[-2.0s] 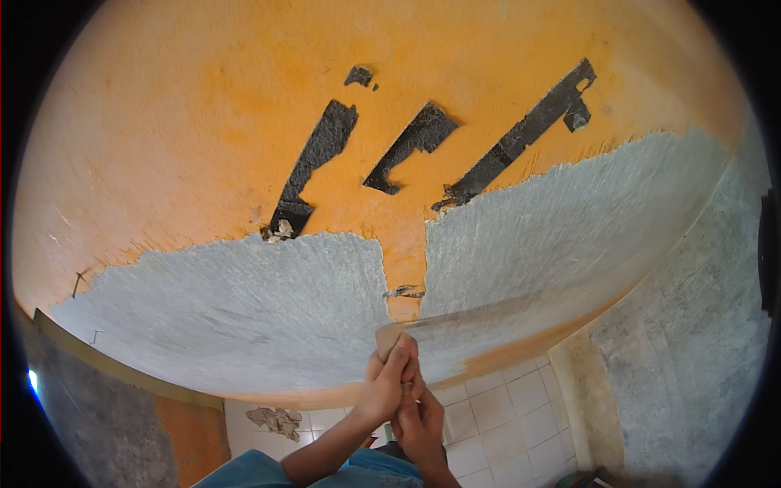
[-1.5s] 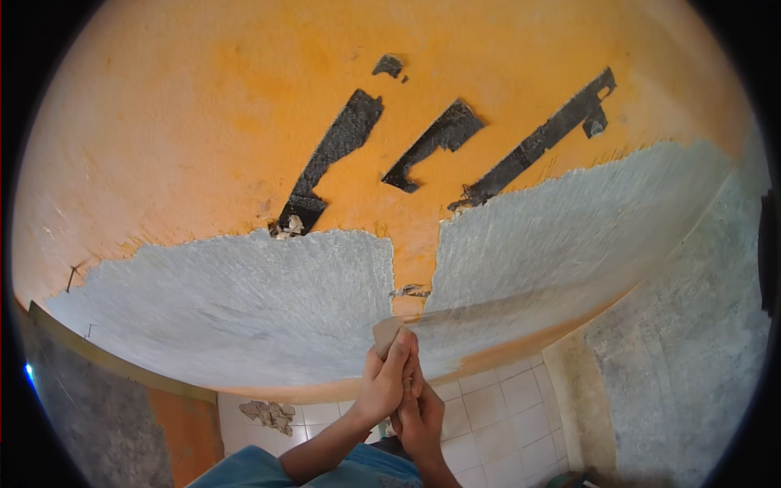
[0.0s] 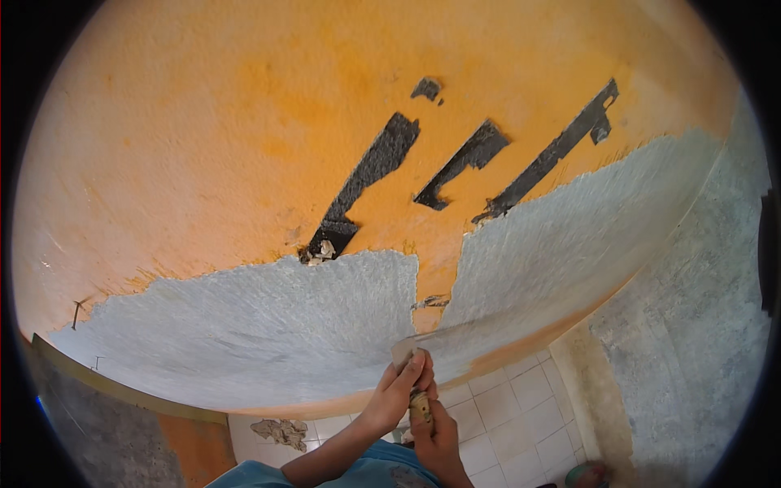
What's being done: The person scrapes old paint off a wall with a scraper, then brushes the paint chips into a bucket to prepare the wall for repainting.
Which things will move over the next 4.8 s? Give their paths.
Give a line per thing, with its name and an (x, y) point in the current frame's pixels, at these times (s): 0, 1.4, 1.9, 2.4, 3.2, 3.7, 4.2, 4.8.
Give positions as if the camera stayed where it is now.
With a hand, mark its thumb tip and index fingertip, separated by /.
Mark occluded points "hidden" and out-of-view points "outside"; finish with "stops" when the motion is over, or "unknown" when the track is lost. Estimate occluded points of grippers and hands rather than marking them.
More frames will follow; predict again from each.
right hand: (414, 413)/(418, 396) (421, 407)/(421, 396) (421, 407)/(421, 395) (422, 406)/(421, 392) (423, 404)/(422, 390) (423, 404)/(423, 387) (441, 409)/(415, 410) (428, 391)/(411, 410)

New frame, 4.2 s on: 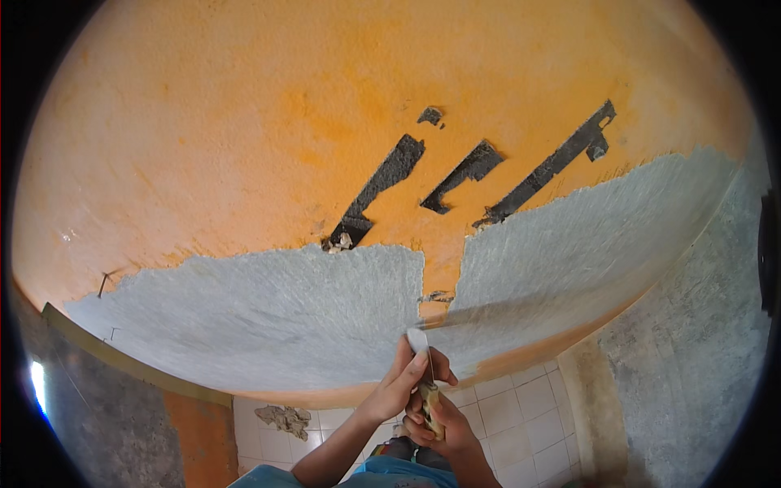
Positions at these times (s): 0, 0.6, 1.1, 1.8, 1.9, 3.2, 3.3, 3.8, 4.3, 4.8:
metal paint scraper with wooden handle: (426, 378) (417, 364) (415, 364) (417, 370) (417, 370) (418, 368) stops
left hand: (420, 350)/(434, 358) (423, 336)/(435, 354) (418, 332)/(432, 352) (419, 336)/(433, 353) (418, 336)/(433, 353) (425, 334)/(439, 349) (426, 335)/(440, 349) (426, 331)/(440, 343) stops
right hand: (439, 401)/(414, 401) (429, 383)/(411, 401) (431, 381)/(415, 402) (433, 382)/(415, 397) (433, 382)/(414, 396) (436, 380)/(414, 380) (439, 380)/(413, 376) (439, 378)/(415, 368) stops

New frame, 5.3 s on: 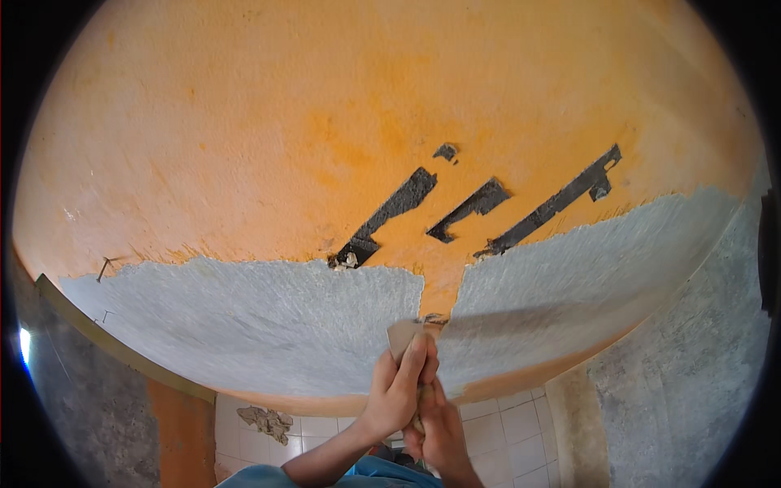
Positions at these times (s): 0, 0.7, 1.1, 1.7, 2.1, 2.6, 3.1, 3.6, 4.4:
metal paint scraper with wooden handle: (411, 375) (414, 377) (427, 374) (502, 331) (487, 342) (495, 352) (503, 337) (508, 329) (511, 331)
left hand: (418, 339)/(432, 359) (422, 341)/(437, 361) (431, 349)/(445, 359) (422, 349)/(432, 344) (412, 338)/(428, 343) (369, 357)/(381, 353) (329, 335)/(336, 310) (336, 337)/(350, 315) (332, 340)/(348, 321)
right hand: (429, 389)/(407, 374) (433, 390)/(405, 407) (425, 406)/(430, 395) (498, 364)/(484, 389) (481, 369)/(465, 398) (487, 370)/(472, 392) (503, 363)/(518, 322) (496, 360)/(507, 323) (506, 367)/(504, 330)

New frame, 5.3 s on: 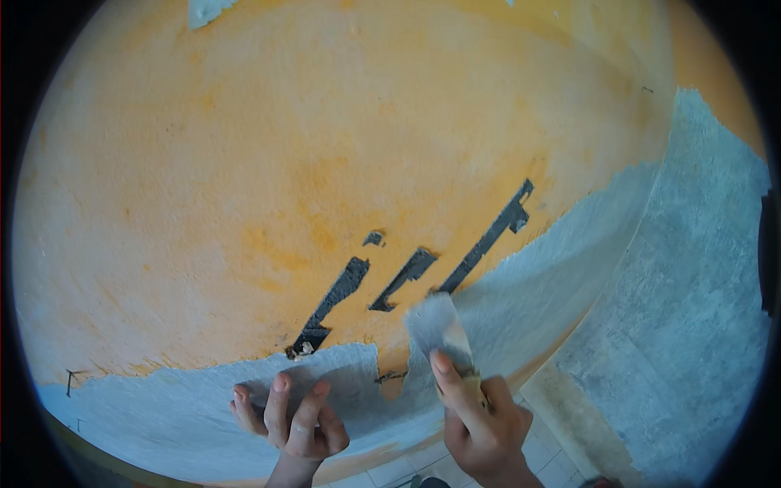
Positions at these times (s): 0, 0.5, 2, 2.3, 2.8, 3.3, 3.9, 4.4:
metal paint scraper with wooden handle: (454, 359) (462, 352) (469, 362) (469, 353) (429, 396) (409, 430) (417, 426) (416, 425)
left hand: (312, 410)/(312, 387) (339, 408)/(290, 391) unknown
right hand: (453, 397)/(442, 364) (463, 393)/(457, 356) (471, 398)/(458, 364) (473, 397)/(460, 361) (424, 425)/(418, 398) (413, 441)/(407, 444) (414, 451)/(408, 454) (415, 452)/(411, 454)

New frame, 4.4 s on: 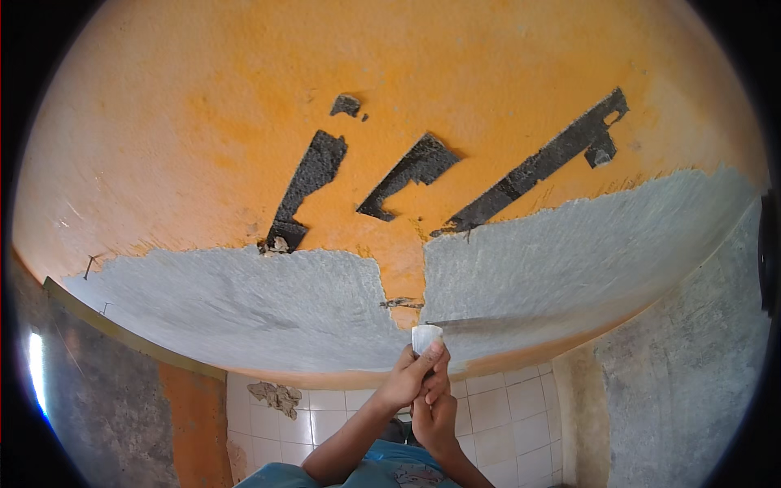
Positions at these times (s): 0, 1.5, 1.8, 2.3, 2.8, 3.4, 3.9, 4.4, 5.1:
left hand: (434, 339)/(436, 367) (444, 335)/(439, 365) (445, 333)/(439, 364) (449, 327)/(444, 359) (441, 330)/(439, 361) (437, 330)/(456, 350) (437, 328)/(453, 350) (436, 328)/(453, 353) (445, 323)/(451, 357)
right hand: (418, 392)/(413, 392) (419, 390)/(415, 387) (423, 386)/(415, 393) (424, 384)/(416, 387) (423, 389)/(411, 400) (431, 387)/(419, 396) stops

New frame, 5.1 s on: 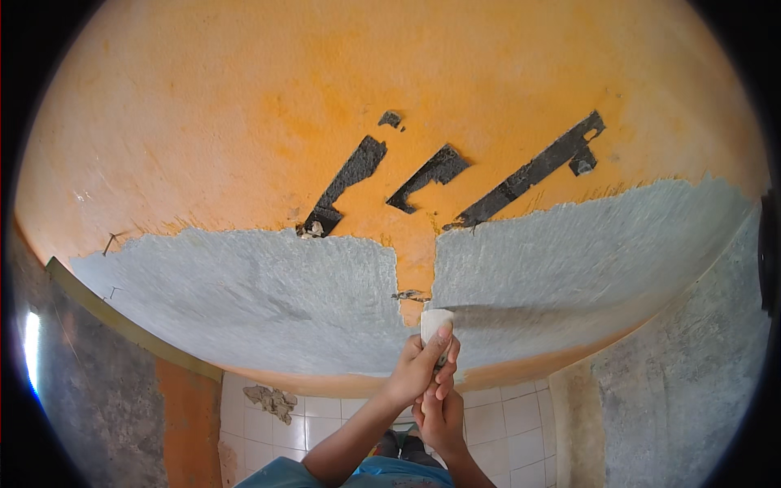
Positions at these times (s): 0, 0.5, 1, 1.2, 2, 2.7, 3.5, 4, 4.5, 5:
metal paint scraper with wooden handle: (434, 359) (434, 358) (439, 353) (438, 351) (449, 342) (452, 339) (460, 314) (459, 315) (462, 309) (424, 368)
left hand: (448, 319)/(452, 353) (449, 320)/(454, 354) (453, 311)/(458, 348) (451, 307)/(458, 347) (461, 293)/(469, 337) (467, 277)/(476, 327) (465, 265)/(476, 321) (468, 261)/(479, 318) (468, 261)/(480, 320) (430, 340)/(443, 364)
right hand: (434, 382)/(423, 390) (430, 383)/(421, 384) (435, 379)/(427, 389) (436, 380)/(426, 387) (447, 371)/(433, 386) (451, 369)/(437, 383) (447, 367)/(431, 385) (452, 365)/(433, 377) (454, 367)/(436, 376) (427, 383)/(414, 392)

